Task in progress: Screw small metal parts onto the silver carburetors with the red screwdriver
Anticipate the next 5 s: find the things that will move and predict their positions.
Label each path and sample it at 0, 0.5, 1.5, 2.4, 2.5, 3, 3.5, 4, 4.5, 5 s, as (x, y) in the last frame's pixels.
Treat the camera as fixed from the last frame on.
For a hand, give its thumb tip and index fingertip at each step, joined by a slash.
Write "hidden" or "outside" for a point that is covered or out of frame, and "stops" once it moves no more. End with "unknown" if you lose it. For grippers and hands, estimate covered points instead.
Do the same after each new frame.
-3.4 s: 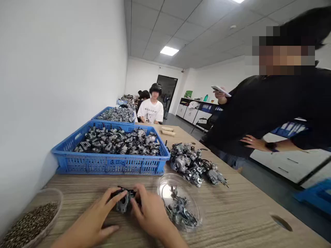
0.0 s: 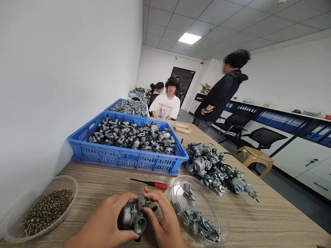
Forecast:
silver carburetor with black hose: (131, 218) (130, 209) (135, 224) (139, 228) (140, 225) (142, 222) (140, 223) (138, 225) (139, 225) (136, 229)
small silver metal part: (147, 202) (145, 203) (152, 204) (151, 202) (149, 206) (147, 203) (145, 205) (150, 207) (154, 203) (150, 207)
left hand: (132, 236)/(136, 206) (131, 210)/(127, 187) (136, 227)/(133, 224) outside/(142, 210) outside/(142, 202) (144, 231)/(146, 200) (141, 230)/(145, 200) (130, 229)/(145, 202) (129, 230)/(144, 202) (134, 217)/(140, 206)
right hand: (148, 206)/(145, 197) (144, 209)/(141, 198) (148, 208)/(149, 197) (150, 203)/(146, 197) (149, 207)/(144, 201) (148, 203)/(142, 202) (145, 210)/(143, 201) (148, 214)/(146, 197) (155, 206)/(150, 196) (150, 213)/(149, 199)

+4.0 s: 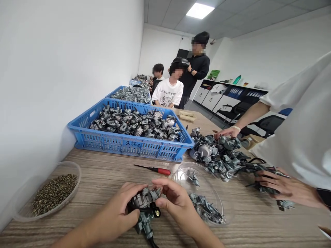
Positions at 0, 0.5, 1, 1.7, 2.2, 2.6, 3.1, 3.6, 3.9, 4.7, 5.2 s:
small silver metal part: (156, 193) (160, 190) (156, 193) (151, 200) (149, 195) (151, 197) (150, 197) (149, 193) stops
left hand: (136, 212)/(150, 188) (136, 213)/(150, 188) (140, 202)/(146, 192) (147, 201)/(147, 196) (141, 210)/(143, 184) (145, 230)/(145, 186) (148, 232)/(145, 196) (148, 228)/(146, 194) (148, 229)/(147, 194) (145, 227)/(146, 198) (145, 226)/(147, 195)
right hand: (154, 200)/(152, 183) (162, 193)/(156, 182) (156, 199)/(155, 186) (151, 207)/(148, 197) (152, 197)/(147, 190) (154, 199)/(148, 194) (153, 200)/(147, 194) (151, 195)/(148, 190) (151, 196)/(145, 191) (149, 198)/(148, 195) (149, 199)/(145, 187)

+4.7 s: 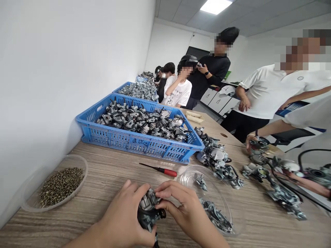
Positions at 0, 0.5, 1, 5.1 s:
left hand: (151, 230)/(152, 200) (151, 229)/(153, 197) (152, 229)/(154, 190) (152, 221)/(151, 217)
right hand: (157, 202)/(156, 198) (156, 202)/(153, 189) (156, 203)/(156, 191) unknown

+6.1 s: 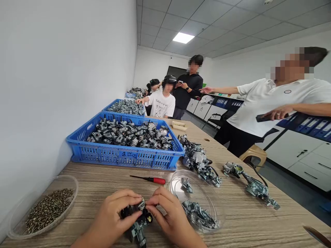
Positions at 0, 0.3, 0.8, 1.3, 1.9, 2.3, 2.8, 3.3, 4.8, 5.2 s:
left hand: (137, 209)/(142, 202) (139, 208)/(143, 203) (140, 208)/(142, 204) (139, 208)/(142, 199) (136, 207)/(140, 198) (136, 209)/(141, 201) (134, 210)/(139, 205) (135, 210)/(138, 201) (140, 216)/(137, 207) (141, 216)/(136, 207)

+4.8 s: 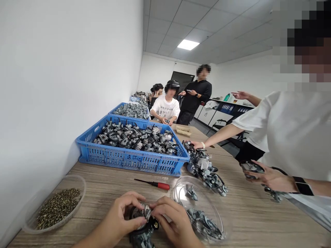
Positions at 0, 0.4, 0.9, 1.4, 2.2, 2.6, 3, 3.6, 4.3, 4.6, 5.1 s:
silver carburetor with black hose: (142, 229) (141, 229) (141, 231) (141, 231) stops
left hand: (144, 221)/(142, 212) (145, 221)/(140, 212) (141, 221)/(141, 213) (140, 217)/(144, 209) (141, 218)/(143, 212) (140, 216)/(142, 213) (139, 214)/(140, 213) (140, 215)/(141, 214) (140, 220)/(143, 214) (139, 220)/(142, 212) (141, 224)/(140, 213)

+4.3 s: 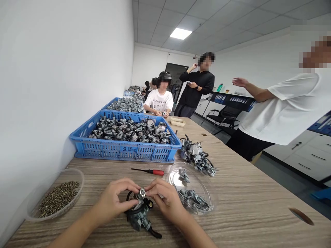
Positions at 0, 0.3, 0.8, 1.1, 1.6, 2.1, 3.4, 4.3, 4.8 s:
silver carburetor with black hose: (139, 212) (139, 212) (138, 211) (138, 211) (138, 210) (138, 209) (140, 208) (144, 204) hidden
left hand: (137, 200)/(140, 195) (137, 201)/(139, 194) (138, 204)/(138, 195) (142, 201)/(136, 194) (143, 202)/(142, 189) (142, 201)/(144, 194) (143, 210)/(143, 195) (142, 205)/(146, 198) unknown
right hand: (150, 191)/(145, 196) (150, 190)/(145, 195) (152, 191)/(145, 196) (150, 191)/(146, 196) (148, 192)/(145, 194) (149, 192)/(144, 194) (143, 201)/(142, 193) (160, 177)/(157, 177) (158, 177)/(157, 169)

